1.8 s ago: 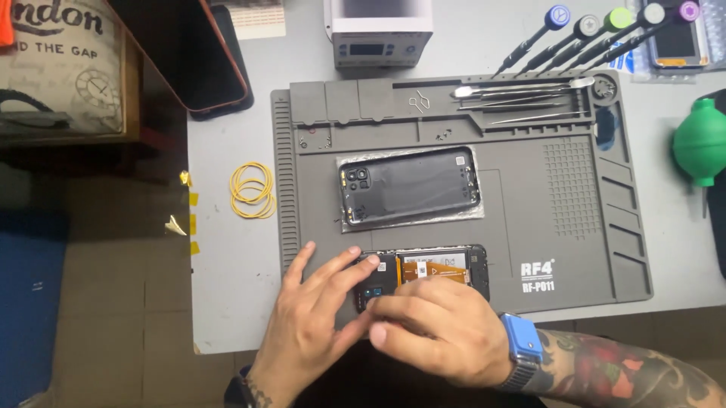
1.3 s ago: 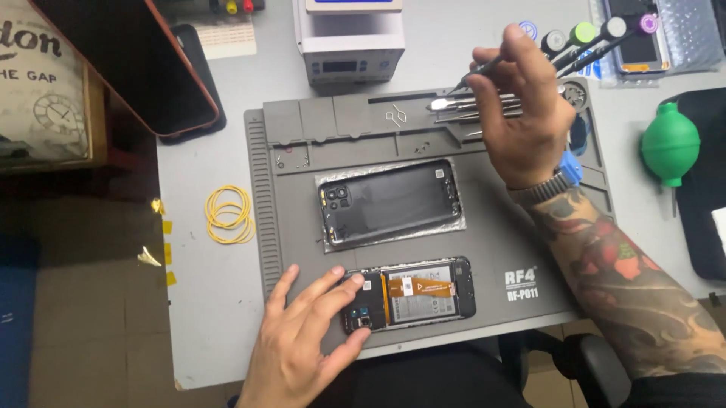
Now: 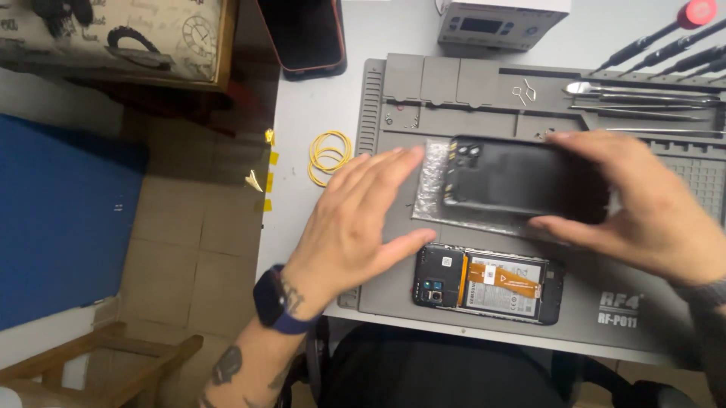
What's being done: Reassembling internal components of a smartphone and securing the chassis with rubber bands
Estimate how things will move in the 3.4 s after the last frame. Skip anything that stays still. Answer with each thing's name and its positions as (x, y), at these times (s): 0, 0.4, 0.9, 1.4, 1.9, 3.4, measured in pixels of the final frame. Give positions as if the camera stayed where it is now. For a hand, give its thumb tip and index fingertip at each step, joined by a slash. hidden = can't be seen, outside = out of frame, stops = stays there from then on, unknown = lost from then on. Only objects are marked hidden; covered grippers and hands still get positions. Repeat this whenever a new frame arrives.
black phone back cover: (525, 181) (685, 207) (673, 228) (622, 221) (597, 213) hidden
bubble wrap pouch: (431, 187) (527, 200) (541, 196) (540, 201) (538, 198) outside
left hand: (436, 234)/(421, 156) (495, 248)/(537, 166) (517, 222)/(563, 166) (518, 235)/(569, 170) (513, 238)/(565, 167) (375, 302)/(369, 229)
right hand: (545, 228)/(562, 137) (679, 254)/outside (672, 275)/outside (592, 267)/(621, 175) (625, 230)/(640, 191) outside

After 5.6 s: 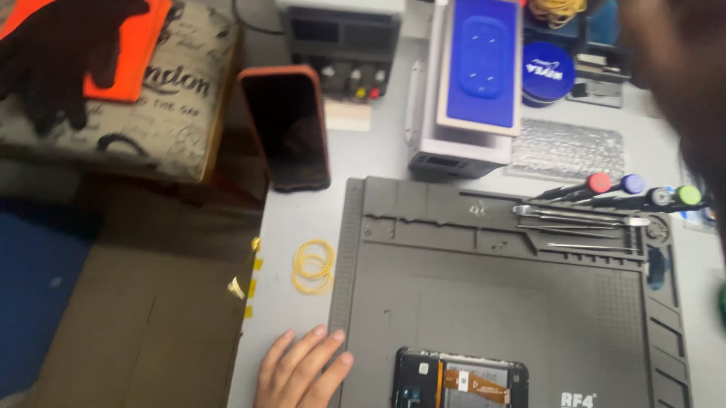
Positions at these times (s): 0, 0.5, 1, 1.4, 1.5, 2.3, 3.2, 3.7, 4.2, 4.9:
opened smartphone chassis: (461, 383) (461, 383) (454, 385) (460, 387) (463, 392) (364, 366) (307, 360) (468, 313) (476, 294) (475, 286)
left hand: (339, 385)/(348, 357) outside/(333, 392) outside/(339, 396) outside/(344, 393) outside/(344, 394) outside/(361, 369) (314, 395)/(306, 350) (486, 347)/(477, 308) (505, 331)/(494, 291) (496, 323)/(483, 288)

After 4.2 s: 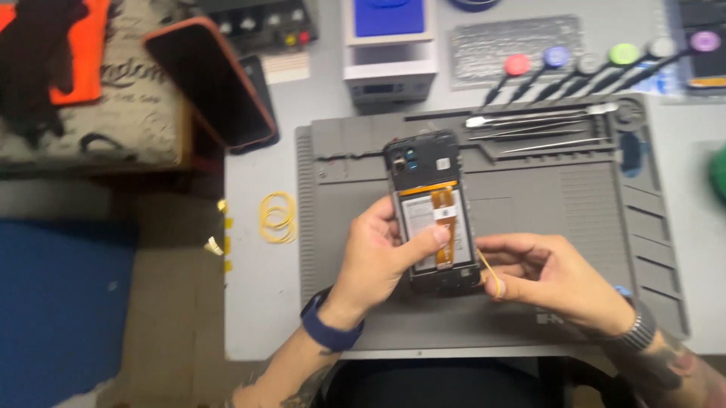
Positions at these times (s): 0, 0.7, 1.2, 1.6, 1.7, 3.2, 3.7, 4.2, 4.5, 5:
opened smartphone chassis: (433, 213) (417, 205) (439, 264) (408, 271) (375, 269) (369, 236) (411, 249) (416, 267) (376, 232) (386, 330)
yellow rubber band: (490, 272) (479, 263) (480, 251) (448, 262) (409, 259) (402, 215) (436, 208) (450, 253) (405, 206) (371, 322)
yellow rubber band: hidden hidden hidden hidden hidden (462, 259) (442, 238) (433, 252) (388, 216) (388, 320)
left hand: (445, 235)/(438, 202) (432, 228)/(424, 200) (449, 291)/(451, 255) (422, 296)/(422, 256) (397, 294)/(391, 255) (399, 241)/(381, 215) (434, 258)/(418, 231) (433, 288)/(427, 251) (347, 265)/(378, 225) (398, 343)/(391, 325)
right hand: (489, 288)/(471, 248) (454, 267)/(430, 247) (458, 254)/(442, 184) (436, 260)/(421, 220) (433, 240)/(429, 216) (448, 277)/(443, 241) (420, 268)/(431, 172) (440, 257)/(429, 205) (436, 271)/(433, 260) (399, 255)/(391, 251)

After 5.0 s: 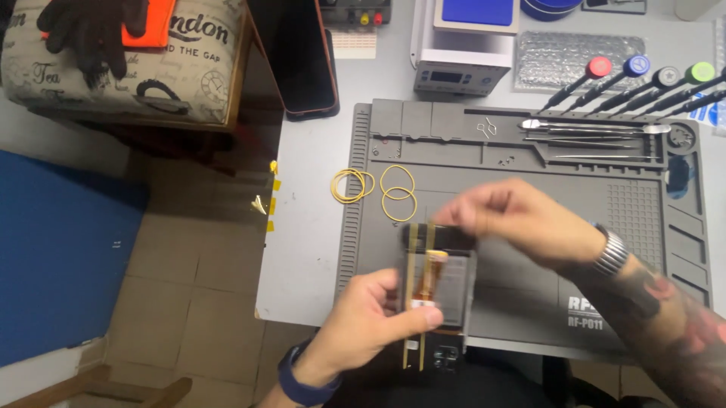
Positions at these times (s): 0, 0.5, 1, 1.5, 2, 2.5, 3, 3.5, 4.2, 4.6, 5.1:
opened smartphone chassis: (437, 297) (367, 256) (418, 224) (424, 231) (441, 266) (305, 240) (367, 226) (428, 200) (452, 258) (448, 261) (433, 262)
yellow rubber band: (411, 295) (345, 263) (396, 230) (401, 236) (417, 264) (282, 250) (346, 235) (407, 207) (429, 257) (424, 258) (418, 267)
yellow rubber band: (428, 295) (360, 258) (412, 226) (417, 233) (434, 264) (298, 245) (361, 230) (422, 200) (445, 258) (441, 259) (434, 264)
yellow rubber band: (398, 204) (436, 236) (479, 272) (460, 255) (466, 262) (324, 234) (385, 221) (447, 185) (479, 257) (475, 260) (460, 253)
yellow rubber band: (397, 181) (397, 181) (397, 181) (397, 181) (397, 181) (395, 183) (485, 223) (467, 238) (469, 246) (464, 248) (449, 258)
left hand: (436, 318)/(430, 300) (377, 265)/(373, 244) (430, 236)/(424, 218) (435, 244)/(430, 224) (448, 285)/(447, 257) (311, 252)/(306, 231) (373, 236)/(369, 217) (436, 205)/(432, 187) (457, 277)/(457, 255) (453, 278)/(450, 264) (427, 281)/(422, 230)
right hand: (450, 232)/(438, 229) (437, 212)/(435, 207) (466, 294)/(454, 243) (449, 278)/(442, 222) (454, 257)/(449, 197) (406, 206)/(408, 192) (493, 213)/(483, 196) (455, 268)/(461, 200) (461, 256)/(461, 174) (460, 263)/(456, 180) (459, 274)/(441, 276)

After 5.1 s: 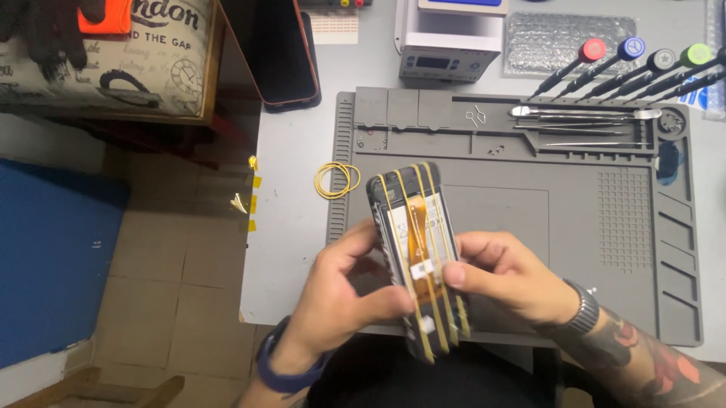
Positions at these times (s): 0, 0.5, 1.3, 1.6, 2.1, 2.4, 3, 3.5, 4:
opened smartphone chassis: (417, 261) (381, 315) (385, 299) (428, 295) (482, 304) (495, 307) (494, 240) (482, 249) (487, 266)
yellow rubber band: (403, 266) (402, 279) (402, 297) (446, 295) hidden hidden hidden hidden hidden
yellow rubber band: (419, 263) (406, 277) (388, 299) (432, 295) hidden hidden hidden hidden hidden
yellow rubber band: (446, 252) (410, 273) (358, 303) (399, 295) hidden hidden hidden hidden hidden
yellow rubber band: (434, 256) (404, 275) (361, 302) (414, 292) hidden hidden hidden hidden hidden
yellow rubber band: (346, 178) (346, 178) (426, 197) (525, 220) (504, 258) (492, 274) (470, 211) (469, 228) (474, 252)
left hand: (411, 285)/(406, 228) (359, 330)/(371, 304) (383, 295)/(369, 303) (426, 291)/(425, 284) (484, 316)/(471, 245) (510, 375)/(447, 278) (494, 222)/(470, 147) (468, 220)/(457, 171) (461, 234)/(449, 214)
right hand: (446, 272)/(427, 274) (410, 258)/(423, 279) (437, 188)/(445, 181) (525, 222)/(531, 208) (496, 289)/(482, 229) (512, 297)/(492, 238) (504, 243)/(521, 178) (503, 243)/(516, 216) (503, 253)/(518, 235)

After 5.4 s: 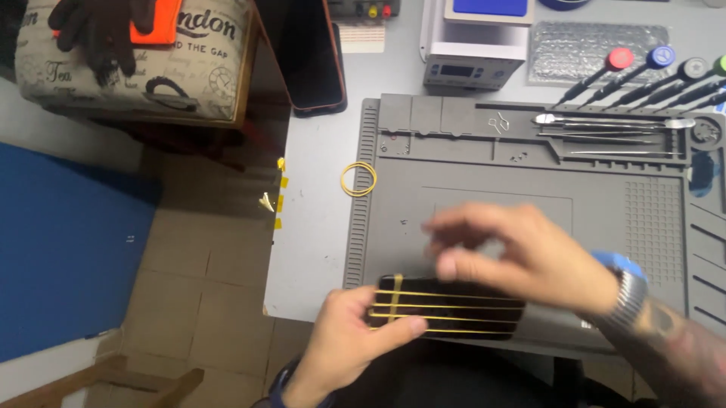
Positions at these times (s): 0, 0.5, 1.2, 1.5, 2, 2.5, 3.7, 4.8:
opened smartphone chassis: (447, 307) (362, 298) (443, 260) (456, 249) (496, 291) (489, 288) (507, 265) (383, 252)
yellow rubber band: (396, 298) (307, 309) (383, 264) (395, 258) (451, 323) (433, 303) hidden (395, 313)
yellow rubber band: (358, 179) (357, 179) (626, 216) (579, 253) (564, 249) (490, 260) (507, 249) (375, 201)
yellow rubber band: (358, 179) (356, 179) (490, 211) (490, 211) (490, 211) (490, 211) (490, 211) (484, 219)
left hand: (420, 323)/(409, 319) (342, 321)/(337, 317) (417, 283)/(414, 278) (434, 275)/(429, 269) (473, 317)/(470, 236) (429, 176)/(419, 248) (515, 259)/(516, 237) (372, 251)/(378, 232)
right hand: (439, 271)/(425, 230) (363, 189)/(382, 190) (634, 227)/(627, 210) (561, 251)/(550, 235) (553, 278)/(548, 214) (551, 301)/(555, 257) (525, 270)/(526, 242) (503, 211)/(500, 207)

